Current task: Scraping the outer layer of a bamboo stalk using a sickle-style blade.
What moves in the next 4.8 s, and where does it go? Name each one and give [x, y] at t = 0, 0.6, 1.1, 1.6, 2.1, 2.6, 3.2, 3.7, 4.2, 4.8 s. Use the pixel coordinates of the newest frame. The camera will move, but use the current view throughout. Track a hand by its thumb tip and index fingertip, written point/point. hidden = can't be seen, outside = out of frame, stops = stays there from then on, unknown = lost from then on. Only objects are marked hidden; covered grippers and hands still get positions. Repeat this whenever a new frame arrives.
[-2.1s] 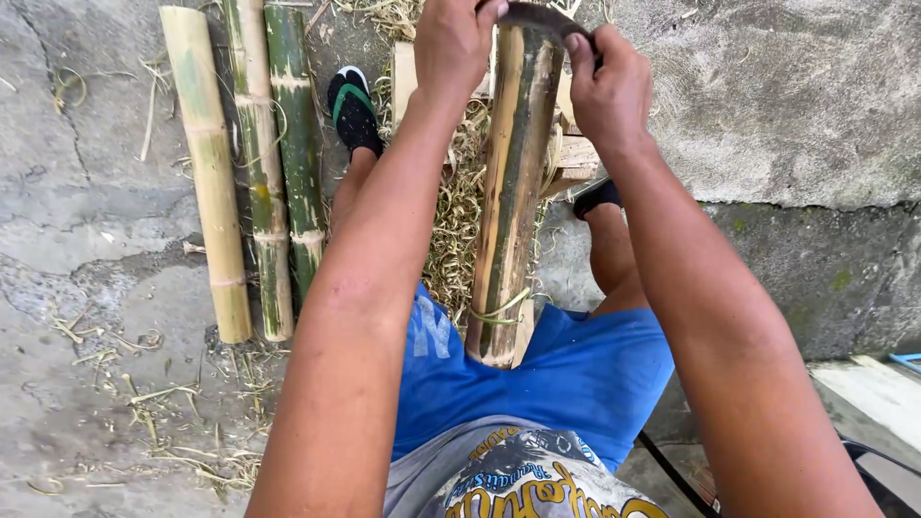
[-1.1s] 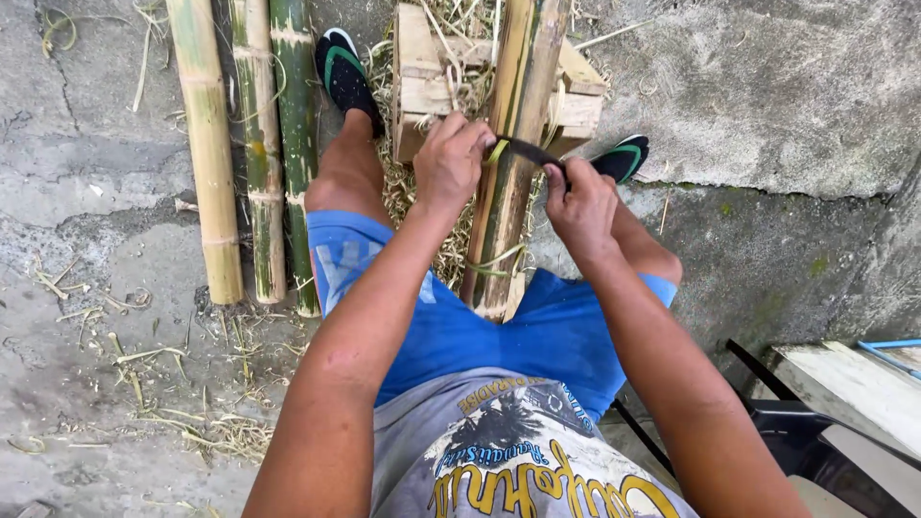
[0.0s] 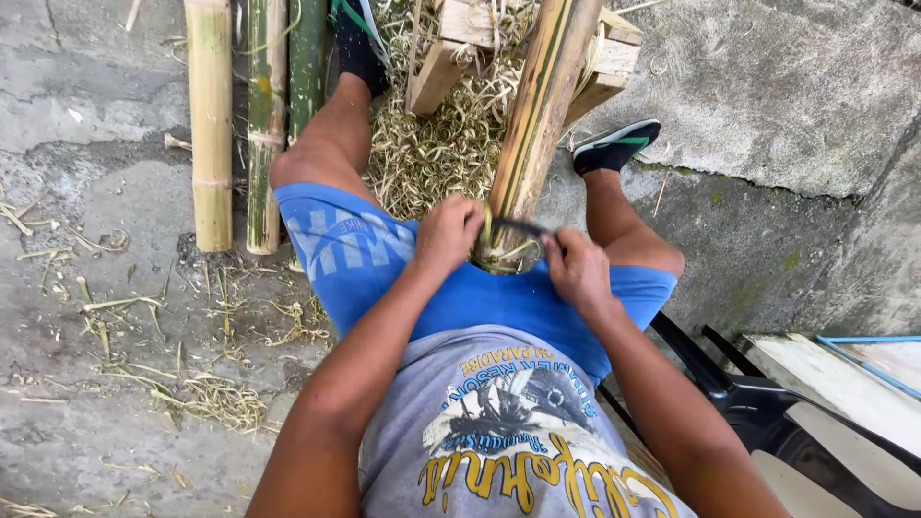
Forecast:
curved sickle blade: [524, 227] outside outside [535, 143] [517, 253] [538, 156] [550, 52] [529, 146] [513, 245] [517, 222]
left hand: [483, 212]/[478, 215] outside outside [496, 131]/[487, 133] [473, 242]/[468, 241] [500, 142]/[495, 141] [509, 35]/[499, 39] [494, 133]/[483, 136] [474, 228]/[470, 226] [483, 215]/[477, 214]
right hand: [545, 236]/[559, 247] outside/[610, 11] [593, 5]/[600, 34] [554, 155]/[572, 171] [532, 264]/[547, 274] [557, 169]/[574, 184] [567, 72]/[582, 92] [548, 161]/[566, 176] [527, 258]/[542, 265] [530, 241]/[546, 249]

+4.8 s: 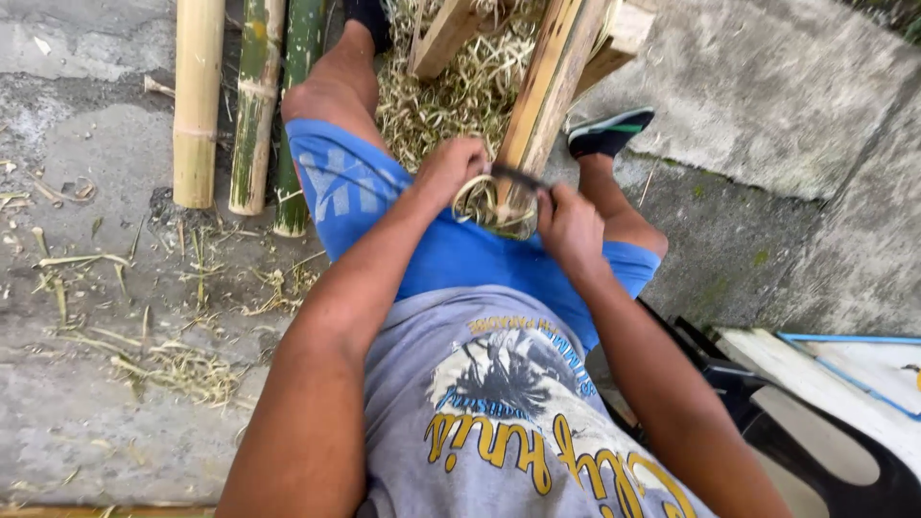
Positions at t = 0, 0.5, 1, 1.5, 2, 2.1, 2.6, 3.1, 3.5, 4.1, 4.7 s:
curved sickle blade: [522, 178] [515, 216] [501, 231] [579, 55] outside outside [538, 135] outside [546, 96] outside outside
left hand: [486, 171]/[480, 170] [475, 203]/[475, 201] [468, 214]/[469, 212] [538, 39]/[527, 38] unknown
right hand: [537, 195]/[552, 206] [531, 230]/[545, 238] [524, 237]/[536, 247] [601, 73]/[612, 92] outside outside [569, 138]/[580, 153] outside [567, 114]/[574, 131] [618, 13]/[619, 32] outside

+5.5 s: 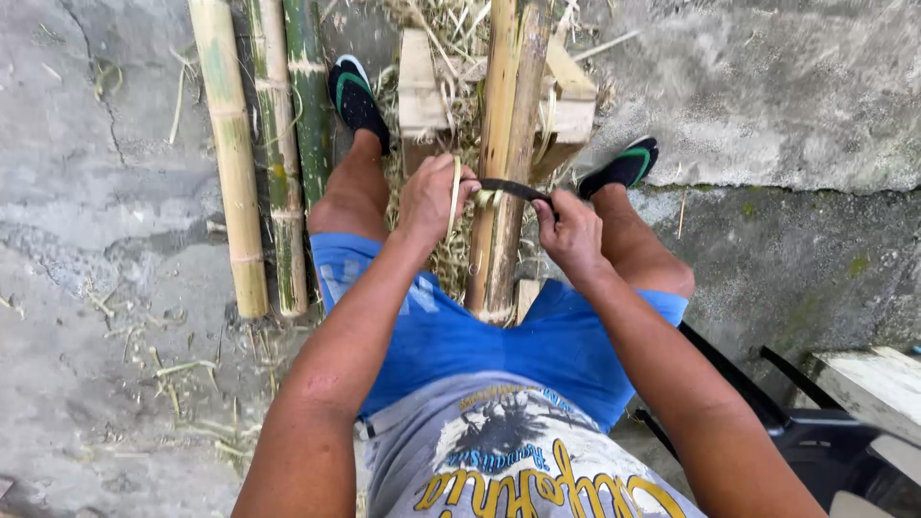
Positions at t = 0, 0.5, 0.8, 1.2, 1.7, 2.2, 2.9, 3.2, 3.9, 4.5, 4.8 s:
curved sickle blade: [515, 189] [500, 309] [501, 326] [511, 247] [498, 328] [512, 249] [533, 5] outside outside outside outside
left hand: [480, 181]/[469, 178] [463, 308]/[459, 304] [460, 330]/[458, 327] [466, 241]/[464, 240] [459, 326]/[456, 323] [472, 248]/[465, 243] outside outside outside outside outside
right hand: [537, 199]/[556, 210] [521, 315]/[538, 321] [523, 335]/[538, 340] [530, 263]/[549, 274] [519, 336]/[534, 341] [535, 257]/[546, 265] [556, 28]/[565, 52] [556, 22]/[560, 49] [552, 12]/[564, 40] [553, 10]/[557, 38] [557, 8]/[559, 34]

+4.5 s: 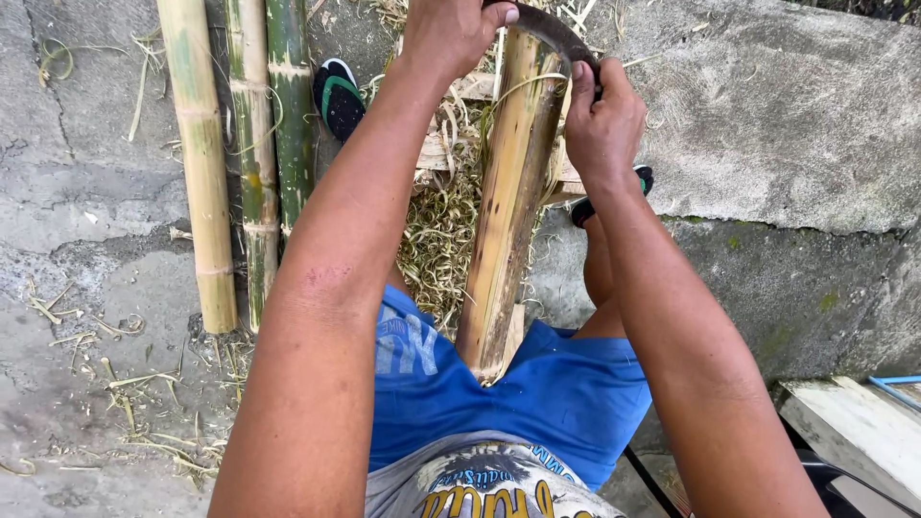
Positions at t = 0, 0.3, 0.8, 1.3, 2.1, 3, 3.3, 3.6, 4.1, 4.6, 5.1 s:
curved sickle blade: [557, 32] [562, 31] [560, 52] [555, 63] [552, 141] [552, 173] [555, 164] [558, 150] [559, 155] [556, 151] [560, 147]
left hand: [515, 14]/[504, 7] [515, 8]/[503, 6] [523, 30]/[515, 31] [514, 42]/[502, 45] [506, 121]/[498, 131] [539, 114]/[527, 111] [542, 101]/[532, 120] [544, 80]/[534, 111] [545, 84]/[536, 109] [543, 73]/[535, 100] [544, 73]/[538, 94]
right hand: [583, 70]/[583, 97] [587, 69]/[585, 95] [585, 89]/[581, 111] [578, 104]/[587, 131] [575, 167]/[583, 186] [589, 227]/[609, 219] [595, 217]/[611, 214] [594, 206]/[611, 205] stops

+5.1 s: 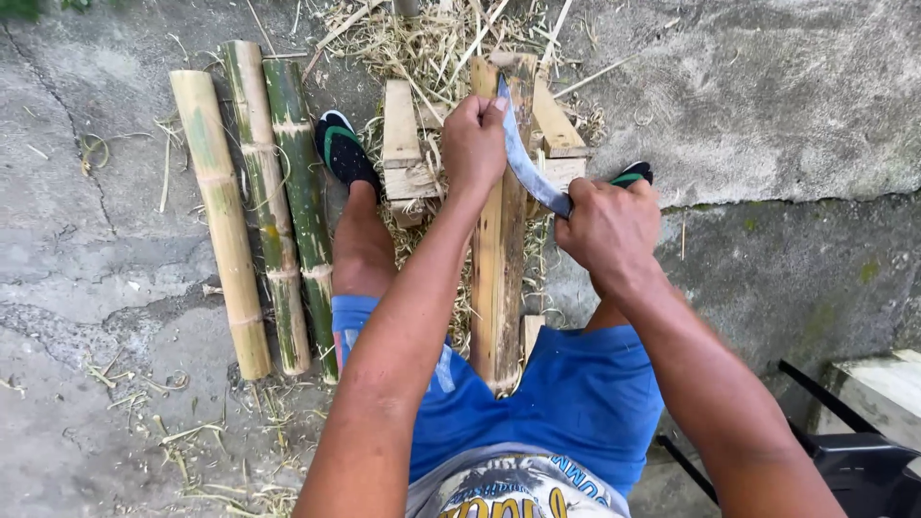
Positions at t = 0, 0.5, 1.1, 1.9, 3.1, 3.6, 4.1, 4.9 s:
curved sickle blade: [525, 170] [527, 172] [528, 174] [544, 165] [560, 137] [576, 151] [532, 175] [531, 165]
left hand: [500, 105]/[499, 124] [498, 110]/[500, 134] [499, 111]/[497, 134] [513, 115]/[512, 136] [515, 112]/[521, 131] [494, 150]/[501, 146] [502, 127]/[507, 143] [500, 112]/[500, 140]
right hand: [568, 216]/[582, 211] [575, 216]/[587, 216] [571, 217]/[582, 212] [606, 207]/[616, 204] [641, 149]/[650, 150] [627, 195]/[641, 195] [587, 218]/[609, 211] [587, 213]/[599, 208]

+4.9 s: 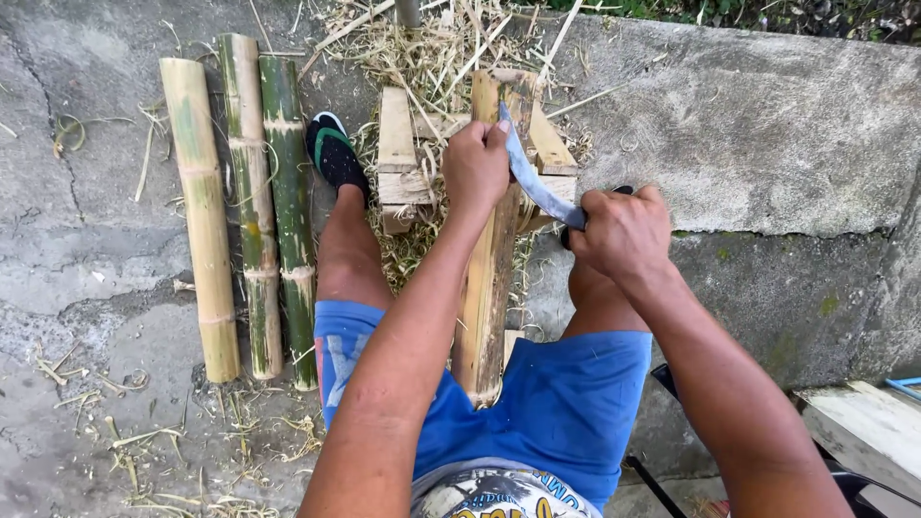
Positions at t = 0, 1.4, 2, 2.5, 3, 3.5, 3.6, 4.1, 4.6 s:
curved sickle blade: [528, 178] [528, 173] [529, 192] [525, 184] [528, 180] [529, 180] [528, 178] [527, 198] [525, 197]
left hand: [501, 125]/[499, 153] [498, 121]/[500, 146] [510, 135]/[509, 155] [499, 133]/[505, 152] [501, 126]/[505, 153] [499, 119]/[505, 144] [499, 124]/[504, 147] [511, 124]/[512, 141] [495, 145]/[500, 165]
right hand: [581, 227]/[592, 223] [582, 218]/[593, 217] [572, 242]/[584, 239] [582, 229]/[594, 227] [579, 225]/[592, 223] [579, 223]/[591, 221] [581, 219]/[592, 218] [550, 237]/[561, 234] [577, 235]/[590, 232]

